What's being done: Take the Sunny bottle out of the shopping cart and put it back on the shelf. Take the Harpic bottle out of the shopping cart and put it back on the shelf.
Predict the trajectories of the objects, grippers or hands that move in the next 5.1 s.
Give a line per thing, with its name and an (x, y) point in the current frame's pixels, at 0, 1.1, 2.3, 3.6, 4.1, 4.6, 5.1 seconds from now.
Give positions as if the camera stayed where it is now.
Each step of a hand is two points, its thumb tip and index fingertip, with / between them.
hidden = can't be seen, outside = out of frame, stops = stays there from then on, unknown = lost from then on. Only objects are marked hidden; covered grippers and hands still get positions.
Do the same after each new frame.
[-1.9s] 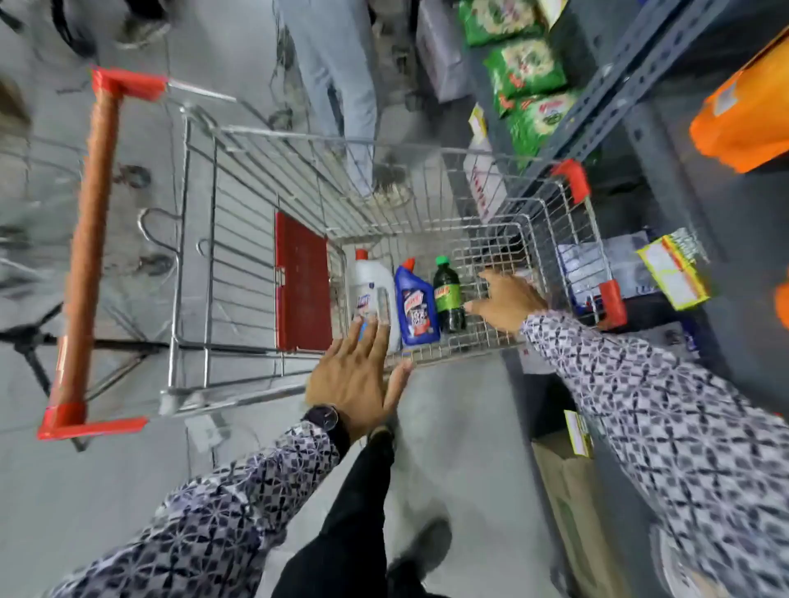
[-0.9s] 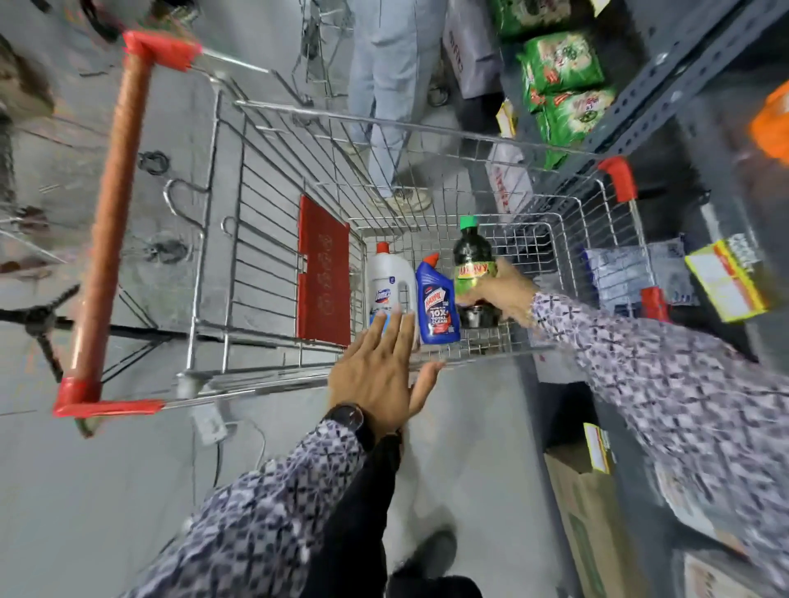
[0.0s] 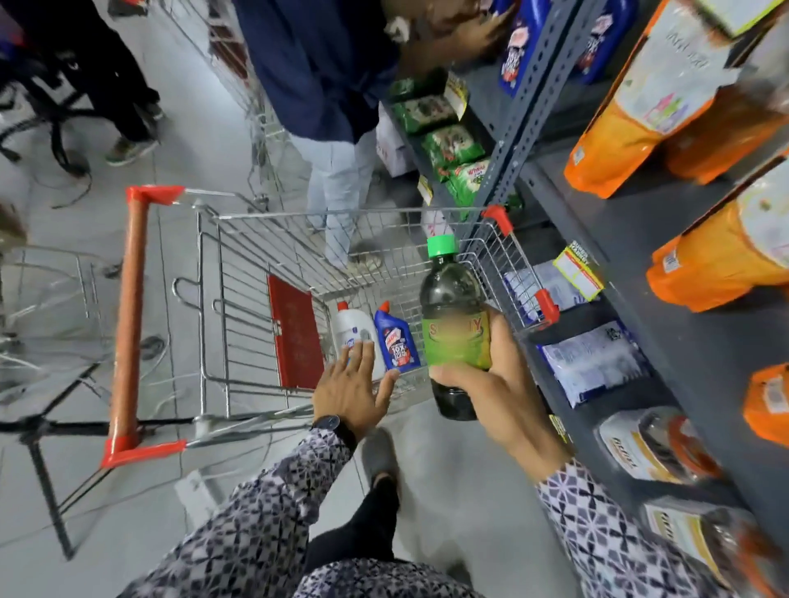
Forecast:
blue Harpic bottle with red cap: (396, 340) hidden hidden (393, 333) (427, 254) outside hidden
left hand: (394, 368)/(367, 341) outside outside (377, 344)/(382, 352) (411, 274)/(415, 272) outside outside

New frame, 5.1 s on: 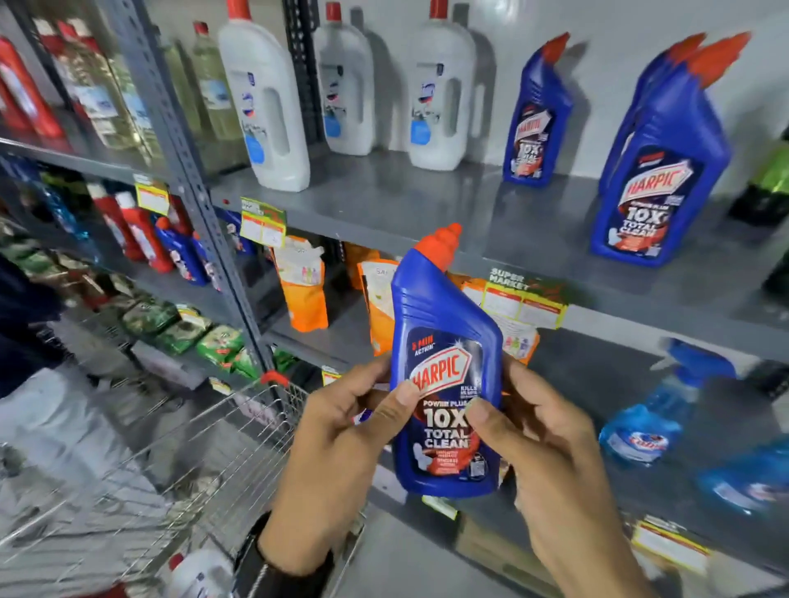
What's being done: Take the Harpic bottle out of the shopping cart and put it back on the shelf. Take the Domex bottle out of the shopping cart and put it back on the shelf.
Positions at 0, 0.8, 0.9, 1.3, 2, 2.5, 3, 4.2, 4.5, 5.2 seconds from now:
blue Harpic bottle with red cap: (446, 376) (526, 148) (525, 151) (527, 144) stops
white Domex bottle with red cap: (202, 577) (202, 577) (202, 577) (202, 577) (202, 577) (212, 583) (207, 515) (407, 350) (386, 198) (382, 111)
left hand: (412, 390)/(424, 358) (499, 160)/(509, 145) (496, 164)/(507, 148) (411, 196)/(417, 171) (156, 555)/(157, 548) outside (191, 535)/(204, 537) (363, 354)/(379, 329) (344, 210)/(361, 190) (353, 127)/(363, 109)
right hand: (471, 409)/(477, 354) (527, 178)/(550, 149) (529, 181)/(553, 149) (500, 212)/(513, 175) (197, 498)/(198, 484) (226, 577)/(236, 568) (220, 506)/(230, 506) (463, 350)/(456, 326) (428, 198)/(422, 180) (406, 129)/(412, 112)

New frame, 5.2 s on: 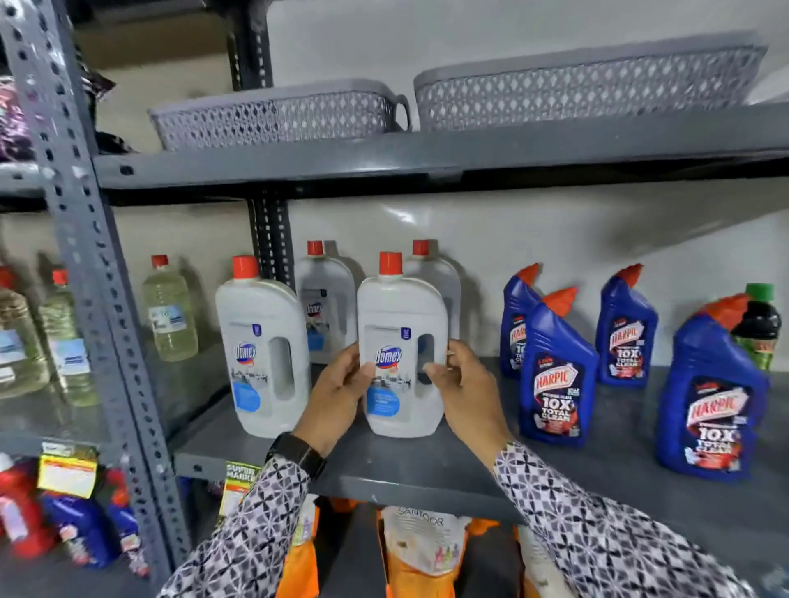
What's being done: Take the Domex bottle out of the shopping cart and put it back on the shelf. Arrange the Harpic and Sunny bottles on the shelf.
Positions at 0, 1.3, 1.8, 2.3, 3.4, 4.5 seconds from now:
blue Harpic bottle with red cap: (557, 374) (557, 374) (553, 374) (566, 388) (573, 390) (573, 390)
left hand: (369, 368)/(375, 347) (375, 402)/(358, 365) (541, 408)/(530, 385) (556, 444)/(548, 405) outside outside
right hand: (430, 366)/(431, 347) (452, 432)/(469, 386) (559, 430)/(572, 394) (580, 446)/(584, 410) outside outside

